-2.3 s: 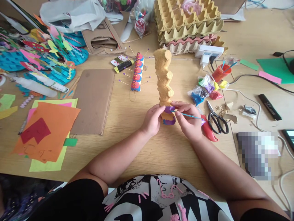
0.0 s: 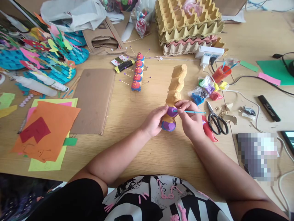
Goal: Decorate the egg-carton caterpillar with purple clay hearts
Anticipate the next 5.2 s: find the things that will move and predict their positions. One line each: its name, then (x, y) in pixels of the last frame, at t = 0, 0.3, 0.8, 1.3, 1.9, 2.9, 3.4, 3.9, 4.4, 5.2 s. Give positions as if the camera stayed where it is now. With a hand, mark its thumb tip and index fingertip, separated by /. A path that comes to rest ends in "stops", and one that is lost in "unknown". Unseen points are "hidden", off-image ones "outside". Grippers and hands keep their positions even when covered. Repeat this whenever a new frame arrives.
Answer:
yellow egg-carton strip with purple and blue clay: (174, 98) (173, 97) (169, 101) (169, 103) (170, 101) (169, 102) (171, 103) (172, 103) (173, 98) (170, 96)
right hand: (177, 109)/(180, 112) (176, 109)/(180, 113) (176, 109)/(179, 112) (174, 111)/(177, 113) (171, 113)/(175, 115) (174, 110)/(177, 113) (174, 111)/(177, 114) (174, 111)/(177, 113) (179, 108)/(182, 112) (179, 102)/(175, 107)

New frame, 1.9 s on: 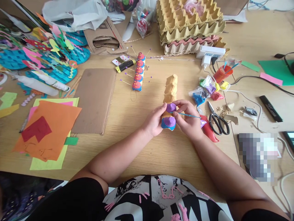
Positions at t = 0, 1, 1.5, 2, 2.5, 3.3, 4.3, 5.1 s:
yellow egg-carton strip with purple and blue clay: (170, 101) (170, 102) (172, 103) (173, 103) (174, 98) (171, 96) (170, 96) (177, 94)
left hand: (168, 100)/(172, 105) (169, 102)/(173, 106) (168, 103)/(172, 106) (169, 103)/(172, 106) (171, 105)/(173, 109) (168, 100)/(173, 105) (171, 103)/(173, 109) (174, 108)/(176, 111)
right hand: (172, 113)/(176, 115) (175, 110)/(177, 113) (175, 111)/(178, 114) (175, 111)/(178, 113) (180, 108)/(183, 112) (180, 102)/(176, 107) (177, 108)/(172, 112) (176, 107)/(172, 112)

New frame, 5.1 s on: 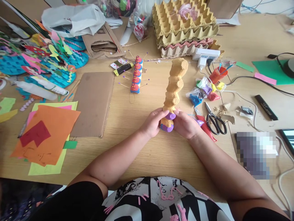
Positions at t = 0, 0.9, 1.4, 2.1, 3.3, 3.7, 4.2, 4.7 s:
yellow egg-carton strip with purple and blue clay: (173, 96) (167, 97) (170, 99) (167, 106) stops
thin blue sculpting tool: hidden (188, 113) (185, 112) (182, 118) hidden (188, 138) (189, 139) (189, 142)
small plastic bag of purple clay: (199, 122) (199, 122) (199, 122) (199, 122) (190, 120) (177, 136) (180, 136) (176, 138)
left hand: (171, 109)/(173, 112) (168, 104)/(171, 108) (155, 99)/(162, 108) (159, 103)/(166, 107) (155, 110)/(154, 109) (167, 129)/(169, 126) (170, 141)/(172, 135) (170, 140)/(169, 139)
right hand: (173, 109)/(170, 113) (174, 109)/(172, 113) (173, 113)/(170, 111) (170, 118)/(172, 121) (184, 122)/(187, 119) (174, 139)/(175, 130) (176, 138)/(175, 132) (173, 145)/(172, 136)

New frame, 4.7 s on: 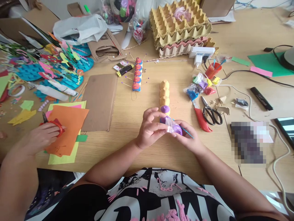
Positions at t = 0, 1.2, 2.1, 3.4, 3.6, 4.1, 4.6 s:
thin blue sculpting tool: (185, 130) (187, 134) (182, 131) (183, 130) (182, 130) (185, 111) (180, 111)
small plastic bag of purple clay: (174, 127) (177, 127) (173, 131) (174, 131) (172, 131) (176, 106) (172, 107)
left hand: (168, 130)/(168, 129) (170, 128)/(172, 123) (172, 135)/(173, 127) (172, 134)/(172, 127) (170, 129)/(171, 125) (171, 108)/(172, 104) (169, 107)/(169, 104)
right hand: (171, 133)/(170, 126) (173, 128)/(174, 125) (175, 132)/(171, 131) (172, 128)/(172, 132) (172, 126)/(170, 131) (171, 112)/(174, 105) (167, 111)/(170, 105)

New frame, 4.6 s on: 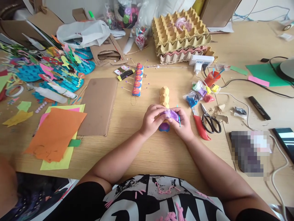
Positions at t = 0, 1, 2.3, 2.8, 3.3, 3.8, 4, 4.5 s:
thin blue sculpting tool: (179, 119) (179, 119) (181, 118) (181, 118) (179, 121) (182, 118) (192, 114) (181, 119)
small plastic bag of purple clay: (171, 115) (171, 117) (173, 115) (172, 115) (173, 118) (175, 117) (184, 110) (170, 113)
small lump of purple clay: hidden hidden hidden hidden hidden hidden (144, 101) (162, 112)
left hand: (168, 115)/(168, 111) (168, 117)/(169, 113) (168, 113)/(168, 109) (169, 116)/(169, 110) (168, 115)/(168, 114) (166, 114)/(166, 112) (147, 103)/(148, 102) (169, 120)/(164, 107)
right hand: (166, 118)/(170, 112) (171, 116)/(171, 117) (170, 118)/(172, 114) (170, 119)/(174, 114) (170, 120)/(172, 115) (171, 114)/(176, 113) (182, 106)/(186, 108) (172, 115)/(174, 111)

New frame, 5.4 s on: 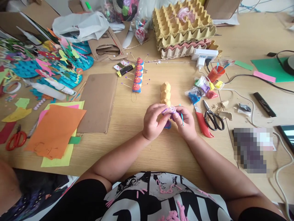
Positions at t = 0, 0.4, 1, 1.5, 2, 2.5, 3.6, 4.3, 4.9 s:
thin blue sculpting tool: (182, 117) (182, 116) (181, 116) (184, 114) (182, 113) (187, 109) (185, 115) (181, 116) (180, 116)
small plastic bag of purple clay: (171, 112) (173, 111) (176, 113) (176, 114) (174, 114) (183, 108) (187, 108) stops
small lump of purple clay: (161, 105) (160, 103) (161, 104) (161, 105) (158, 103) (161, 103) (168, 111) (169, 112) (171, 110)
left hand: (170, 115)/(167, 106) (170, 114)/(161, 100) (172, 112)/(163, 102) (171, 112)/(163, 105) (168, 109)/(159, 102) (144, 102)/(161, 101) (172, 113)/(171, 109) (174, 115)/(174, 108) (171, 111)/(170, 108)
right hand: (172, 113)/(171, 110) (172, 114)/(172, 108) (172, 113)/(173, 113) (177, 109)/(176, 114) (177, 106)/(176, 112) (181, 104)/(183, 98) (175, 108)/(173, 110) (172, 110)/(175, 117) (168, 111)/(173, 116)

